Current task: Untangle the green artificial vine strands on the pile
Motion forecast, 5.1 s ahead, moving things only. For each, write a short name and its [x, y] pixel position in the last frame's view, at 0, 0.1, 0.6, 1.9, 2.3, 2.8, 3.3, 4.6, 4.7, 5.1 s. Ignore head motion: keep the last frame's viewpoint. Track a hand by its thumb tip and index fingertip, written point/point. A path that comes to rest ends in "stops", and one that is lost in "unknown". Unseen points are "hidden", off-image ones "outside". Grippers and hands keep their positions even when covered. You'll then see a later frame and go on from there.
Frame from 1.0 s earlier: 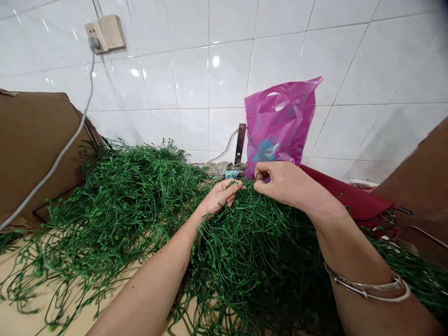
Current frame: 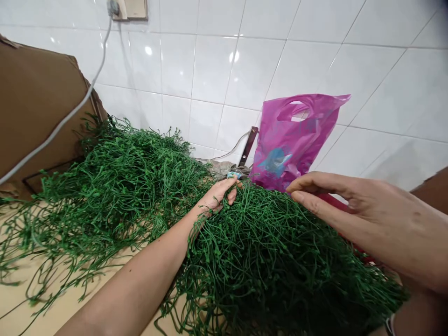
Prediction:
green artificial vine sprig: [231, 189] [231, 190] [235, 184] [231, 180] [222, 186] [225, 174] [260, 161] [260, 160] [261, 160] [264, 167]
left hand: [243, 175]/[237, 192] [243, 175]/[238, 191] [242, 180]/[238, 189] [235, 179]/[239, 184] [232, 179]/[235, 178] [232, 157]/[234, 172] [262, 163]/[260, 167] [262, 157]/[262, 170] [265, 158]/[263, 170] [268, 170]/[265, 173]
right hand: [293, 196]/[294, 204] [289, 195]/[291, 206] [249, 181]/[246, 183] [248, 174]/[245, 176] [236, 195]/[239, 210] [266, 176]/[256, 181] [272, 167]/[265, 172] [265, 170]/[263, 174] [268, 169]/[266, 175] [275, 176]/[278, 176]

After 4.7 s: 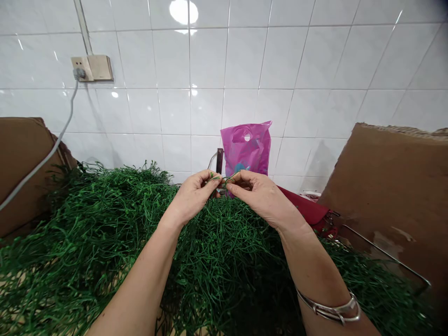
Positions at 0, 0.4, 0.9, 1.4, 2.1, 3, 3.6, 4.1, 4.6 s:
green artificial vine sprig: [221, 179] [225, 183] [225, 181] [222, 180] [239, 187] [224, 182] [231, 185] [224, 182] [224, 180]
left hand: [224, 177]/[225, 186] [228, 185]/[227, 188] [226, 182]/[224, 186] [226, 182]/[223, 185] [238, 187]/[237, 193] [225, 181]/[221, 188] [232, 187]/[230, 192] [223, 184]/[222, 187] [230, 184]/[228, 184]
right hand: [227, 184]/[227, 189] [234, 189]/[237, 188] [233, 188]/[236, 189] [227, 186]/[232, 189] [242, 191]/[243, 189] [226, 188]/[231, 190] [237, 174]/[246, 178] [232, 190]/[239, 194] [246, 189]/[247, 197]

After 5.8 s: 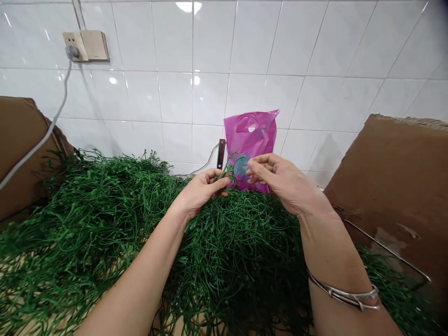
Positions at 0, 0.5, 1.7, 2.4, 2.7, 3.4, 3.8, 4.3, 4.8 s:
green artificial vine sprig: [228, 174] [220, 170] [231, 174] [224, 168] [225, 168] [226, 180] [220, 178] [209, 172] [220, 175]
left hand: [235, 180]/[229, 180] [219, 171]/[223, 174] [224, 178]/[231, 180] [230, 172]/[224, 168] [232, 171]/[227, 169] [229, 168]/[231, 176] [222, 164]/[218, 170] [209, 159]/[208, 164] [222, 162]/[223, 169]
right hand: [244, 162]/[248, 164] [238, 176]/[241, 180] [235, 176]/[240, 179] [228, 176]/[232, 179] [230, 169]/[235, 172] [231, 181]/[239, 179] [234, 179]/[244, 178] [263, 179]/[263, 177] [230, 171]/[233, 180]

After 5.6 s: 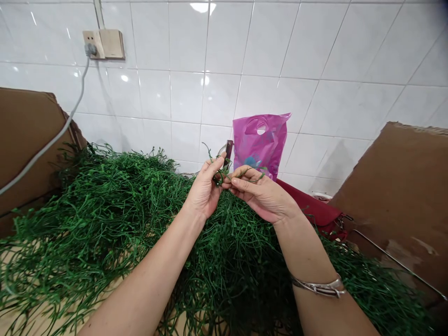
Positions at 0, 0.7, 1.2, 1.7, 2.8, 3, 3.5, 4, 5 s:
green artificial vine sprig: [223, 175] [222, 173] [223, 173] [220, 174] [234, 174] [237, 175] [236, 180] [239, 178] [235, 174]
left hand: [228, 158]/[225, 161] [229, 158]/[220, 167] [232, 160]/[221, 170] [220, 152]/[221, 168] [240, 178]/[237, 175] [242, 181]/[240, 178] [244, 185]/[240, 187] [243, 181]/[234, 187] [238, 173]/[234, 182]
right hand: [231, 179]/[237, 177] [250, 162]/[249, 161] [237, 182]/[233, 185] [257, 177]/[247, 174] [243, 176]/[246, 177] [246, 172]/[244, 169] [244, 180]/[243, 182] [243, 178]/[243, 179] [237, 177]/[232, 177]

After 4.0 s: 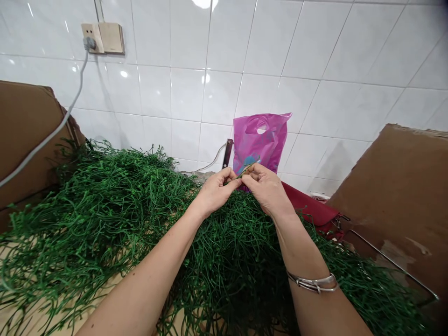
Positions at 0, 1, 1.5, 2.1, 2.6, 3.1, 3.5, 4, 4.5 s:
green artificial vine sprig: [239, 176] [235, 172] [240, 173] [240, 186] [230, 176] [239, 174] [243, 175] [228, 177] [223, 177]
left hand: [242, 180]/[234, 186] [238, 172]/[234, 181] [242, 178]/[236, 191] [249, 183]/[235, 193] [240, 159]/[232, 179] [249, 177]/[236, 179] [247, 179]/[244, 182] [232, 161]/[234, 169] [224, 155]/[226, 162]
right hand: [243, 177]/[243, 178] [237, 176]/[232, 176] [239, 179]/[241, 184] [248, 183]/[250, 191] [254, 177]/[262, 186] [238, 179]/[234, 181] [242, 181]/[244, 183] [230, 179]/[234, 195] [229, 175]/[232, 192]

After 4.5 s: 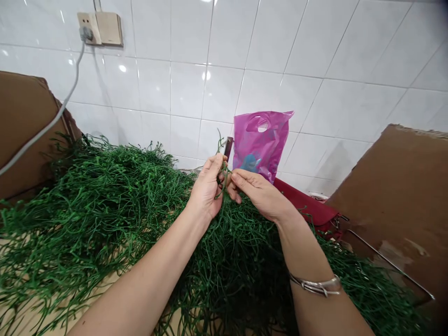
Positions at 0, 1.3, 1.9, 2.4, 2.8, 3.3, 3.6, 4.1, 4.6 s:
green artificial vine sprig: [223, 175] [221, 167] [242, 165] [227, 172] [236, 171] [226, 173] [208, 173] [232, 166] [266, 160]
left hand: [224, 152]/[226, 160] [229, 150]/[232, 155] [247, 161]/[248, 164] [227, 154]/[232, 157] [236, 159]/[238, 165] [233, 158]/[232, 167] unknown
right hand: [230, 173]/[232, 190] [266, 160]/[263, 179] [240, 175]/[235, 175] [235, 174]/[240, 196] [247, 180]/[246, 188] [228, 178]/[228, 192] [212, 174]/[211, 192] [252, 183]/[247, 184] [244, 168]/[253, 181]

